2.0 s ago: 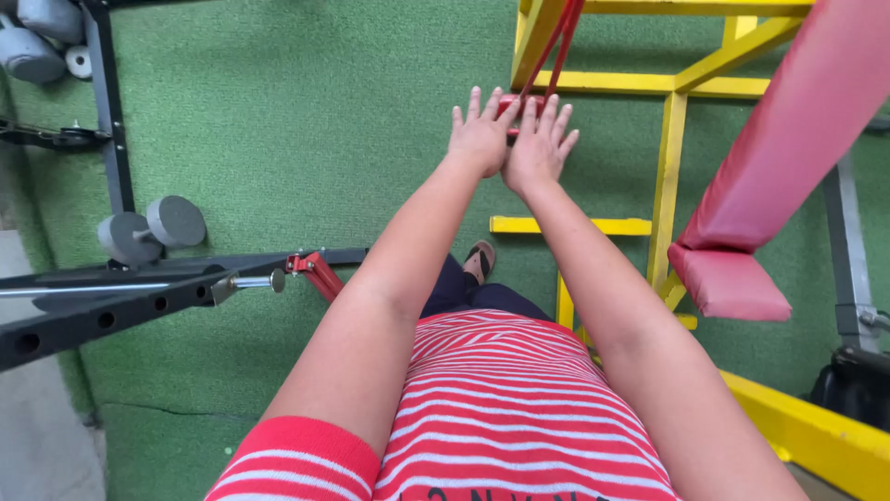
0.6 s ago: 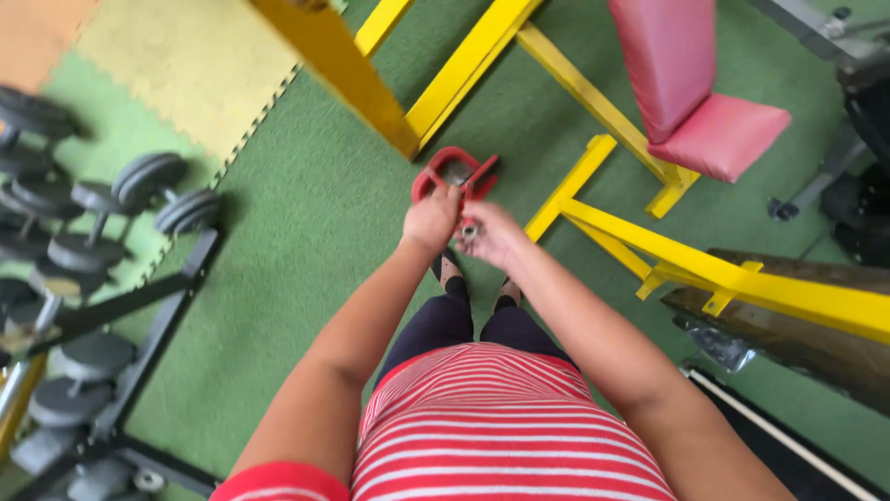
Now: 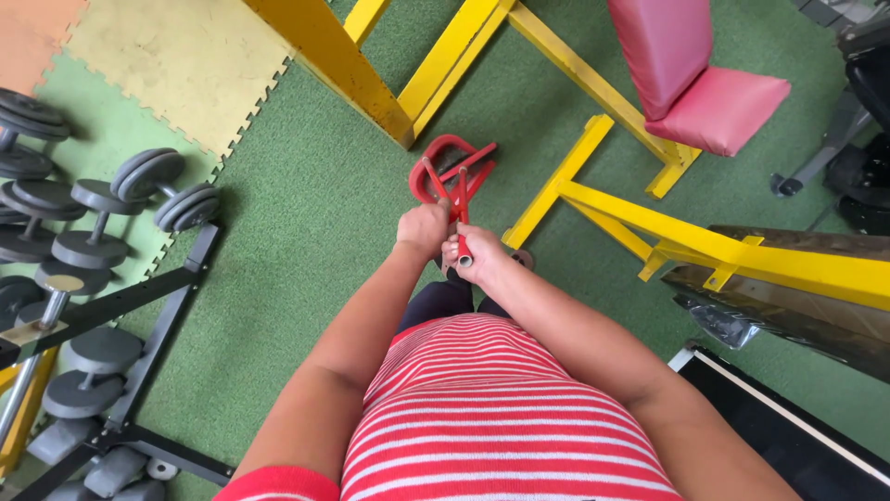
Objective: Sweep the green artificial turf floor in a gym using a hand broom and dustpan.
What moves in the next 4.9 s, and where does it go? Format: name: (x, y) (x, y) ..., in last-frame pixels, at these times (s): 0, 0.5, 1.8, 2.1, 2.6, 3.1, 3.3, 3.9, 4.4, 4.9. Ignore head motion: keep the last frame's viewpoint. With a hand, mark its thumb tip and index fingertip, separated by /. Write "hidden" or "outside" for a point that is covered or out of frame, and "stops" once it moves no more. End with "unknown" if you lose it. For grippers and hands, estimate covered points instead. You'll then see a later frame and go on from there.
red long-handled dustpan: (442, 168) (450, 177) (467, 183) (468, 183) (473, 185) (479, 183) (477, 184) (476, 183) (462, 174) (456, 175)
red broom with black bristles: (463, 188) (457, 195) (474, 204) (476, 204) (481, 208) (486, 204) (483, 202) (487, 216) (476, 207) (484, 209)
left hand: (446, 218)/(440, 210) (449, 229)/(439, 215) (466, 238)/(463, 239) (464, 240)/(461, 240) (468, 242)/(463, 243) (456, 239)/(455, 228) (466, 238)/(463, 234) (453, 237)/(454, 236) (410, 225)/(420, 222) (402, 220)/(413, 210)
right hand: (459, 223)/(454, 230) (458, 239)/(456, 245) (471, 270)/(470, 267) (473, 273)/(470, 266) (478, 277)/(475, 269) (466, 282)/(467, 274) (472, 274)/(473, 262) (495, 278)/(492, 267) (493, 275)/(488, 263) (508, 275)/(505, 270)

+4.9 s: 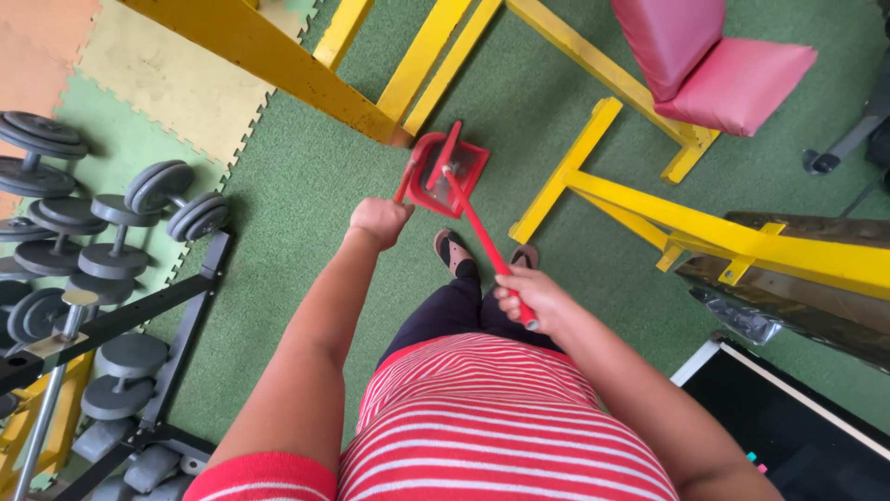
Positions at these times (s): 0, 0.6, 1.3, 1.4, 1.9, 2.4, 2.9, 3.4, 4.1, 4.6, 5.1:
red long-handled dustpan: (445, 175) (441, 200) (421, 186) (420, 187) (412, 192) (407, 199) (411, 206) (406, 222) (353, 307) (294, 322) (248, 292)
red broom with black bristles: (470, 212) (542, 151) (541, 91) (529, 113) (493, 188) (520, 157) (547, 145) (491, 209) (372, 306) (294, 302) (187, 139)
left hand: (391, 224)/(403, 214) (383, 271)/(381, 263) (417, 249)/(409, 244) (413, 247)/(405, 242) (406, 223)/(404, 233) (397, 224)/(405, 240) (418, 252)/(412, 252) (420, 270)/(408, 275) (380, 382)/(365, 375) (336, 383)/(324, 380) (301, 335)/(299, 330)
right hand: (500, 278)/(498, 272) (574, 246)/(578, 218) (553, 154)/(552, 144) (542, 175)/(540, 164) (586, 225)/(572, 206) (544, 213)/(545, 203) (608, 174)/(606, 173) (540, 227)/(542, 222) (451, 279)/(470, 286) (361, 300)/(356, 288) (217, 140)/(222, 139)

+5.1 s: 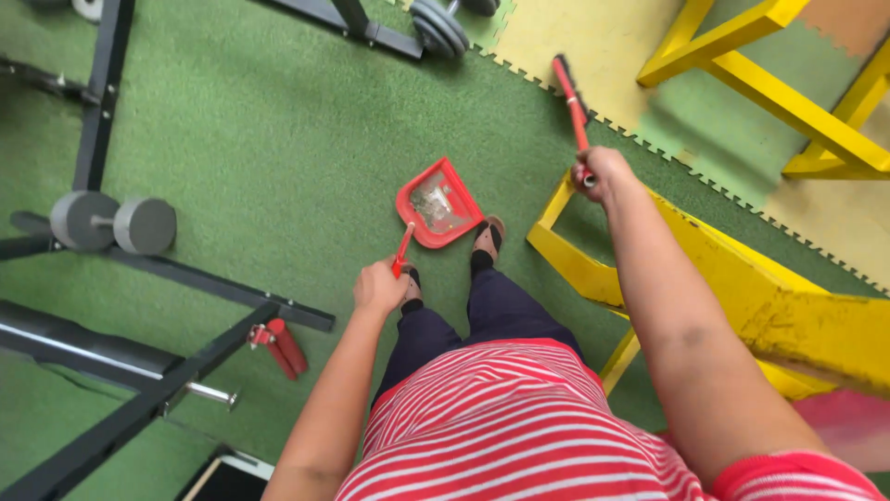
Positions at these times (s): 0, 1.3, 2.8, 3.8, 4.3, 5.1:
red long-handled dustpan: (437, 205) (424, 203) (280, 185) (244, 197) (245, 198) (221, 249)
red broom with black bristles: (577, 120) (576, 92) (528, 84) (466, 142) (330, 206) (279, 132)
left hand: (405, 274)/(403, 260) (424, 273)/(421, 267) (259, 239)/(253, 227) (238, 245)/(240, 257) (246, 248)/(244, 261) (238, 307)/(244, 311)
right hand: (577, 152)/(577, 155) (571, 143)/(576, 142) (536, 85)/(524, 82) (492, 166)/(492, 170) (361, 254)/(361, 245) (316, 174)/(311, 165)

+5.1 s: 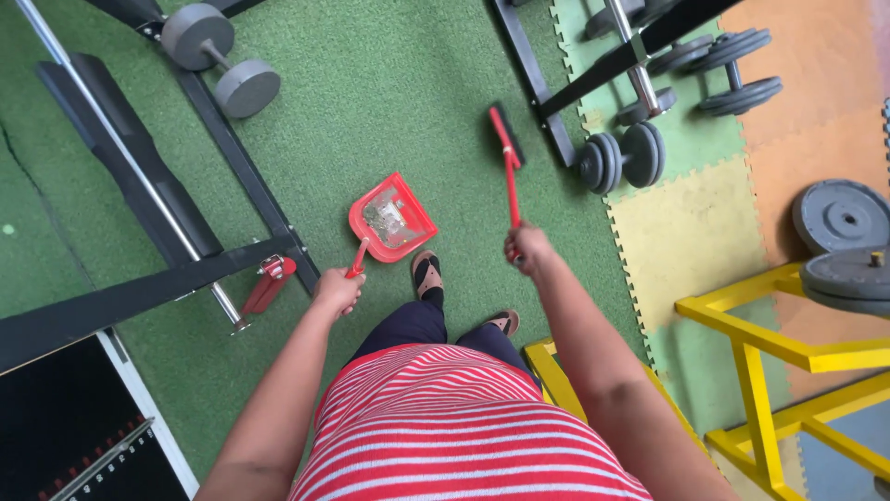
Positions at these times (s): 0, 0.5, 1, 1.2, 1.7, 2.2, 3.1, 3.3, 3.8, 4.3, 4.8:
red long-handled dustpan: (389, 220) (382, 220) (383, 199) (388, 185) (392, 182) (394, 179) (339, 134) (325, 110) (312, 62) (306, 51) (300, 51)
red broom with black bristles: (512, 181) (444, 250) (486, 86) (489, 73) (453, 166) outside (420, 67) (434, 5) outside outside outside
left hand: (364, 276)/(361, 281) (359, 269)/(360, 275) (372, 275)/(374, 274) (387, 262)/(388, 261) (403, 238)/(405, 243) (411, 247)/(416, 251) (339, 216)/(345, 225) (323, 190)/(330, 198) (299, 130)/(303, 139) (306, 114)/(310, 124) (302, 105)/(305, 120)
right hand: (510, 231)/(509, 221) (491, 296)/(484, 283) (509, 127)/(502, 121) (496, 124)/(494, 123) (516, 182)/(501, 174) (497, 13)/(495, 12) (515, 69)/(505, 72) (506, 35)/(502, 46) (508, 1)/(503, 9) (458, 48)/(459, 35) (458, 10)/(455, 8)

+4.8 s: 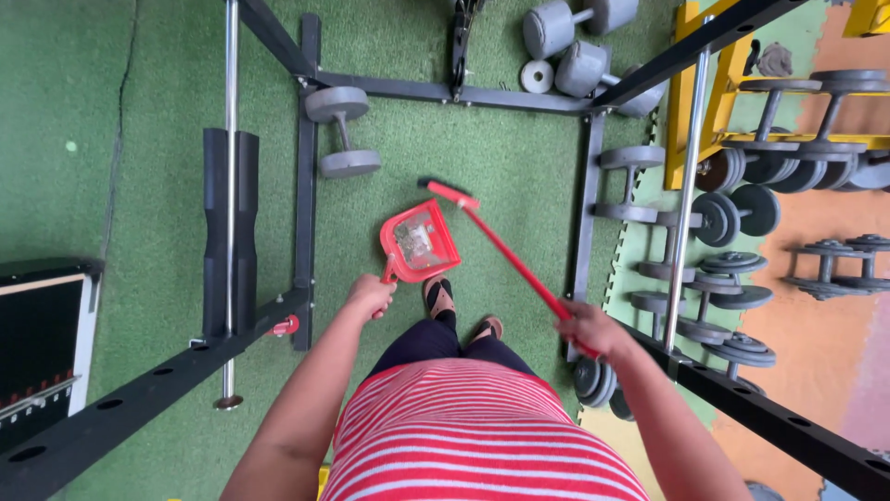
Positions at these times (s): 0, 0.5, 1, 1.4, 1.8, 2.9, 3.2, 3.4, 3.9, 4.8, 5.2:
red long-handled dustpan: (419, 242) (408, 245) (404, 248) (409, 239) (406, 242) (420, 243) (421, 243) (422, 241) (419, 246) (406, 276) (377, 309)
red broom with black bristles: (502, 246) (518, 222) (463, 260) (472, 196) (486, 150) (493, 187) (499, 236) (509, 181) (503, 238) (485, 258) (452, 212)
left hand: (395, 284)/(390, 296) (390, 291)/(388, 299) (388, 297)/(385, 309) (395, 298)/(397, 305) (415, 294)/(419, 302) (447, 298)/(445, 301) (437, 294)/(440, 302) (438, 293)/(442, 304) (439, 290)/(439, 290) (436, 313)/(443, 324) (389, 371)/(396, 380)
right hand: (556, 325)/(554, 305) (512, 271)/(512, 274) (517, 294)/(511, 298) (534, 260)/(520, 261) (546, 206)/(547, 198) (549, 241)/(537, 217) (585, 250)/(567, 234) (588, 224)/(572, 200) (571, 259)/(556, 238) (554, 262)/(542, 250) (508, 214)/(517, 221)

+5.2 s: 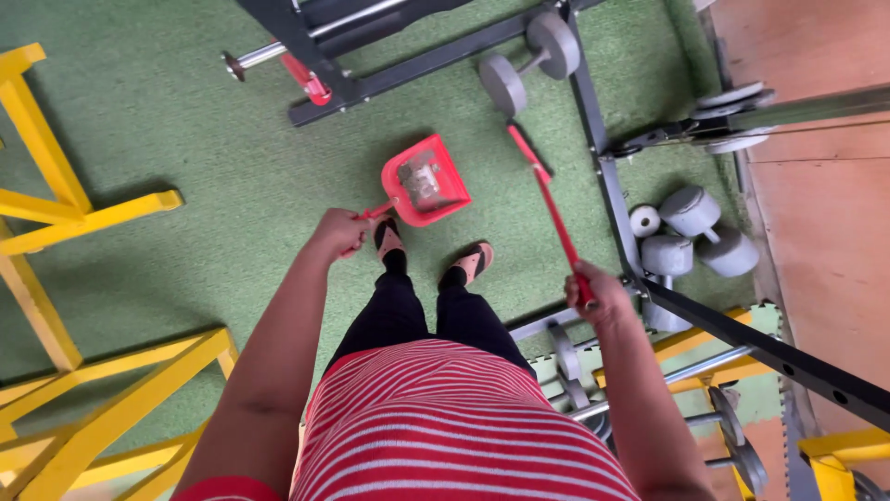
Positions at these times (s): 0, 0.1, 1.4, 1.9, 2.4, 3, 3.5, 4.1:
red long-handled dustpan: (424, 182) (390, 177) (296, 164) (303, 167) (310, 180) (308, 216) (313, 250) (290, 274)
red broom with black bristles: (553, 210) (556, 203) (411, 161) (381, 202) (432, 213) (365, 266) (409, 283) (334, 347)
left hand: (370, 223)/(364, 235) (337, 219)/(334, 226) (266, 207)/(262, 217) (260, 203)/(256, 212) (274, 202)/(260, 216) (277, 232)/(263, 243) (254, 261)/(246, 271) (232, 286)/(229, 291)
right hand: (576, 262)/(574, 273) (572, 236)/(565, 240) (401, 223)/(405, 208) (437, 258)/(432, 245) (414, 270)/(418, 264) (368, 342)/(384, 315) (392, 317)/(396, 313) (326, 424)/(345, 399)

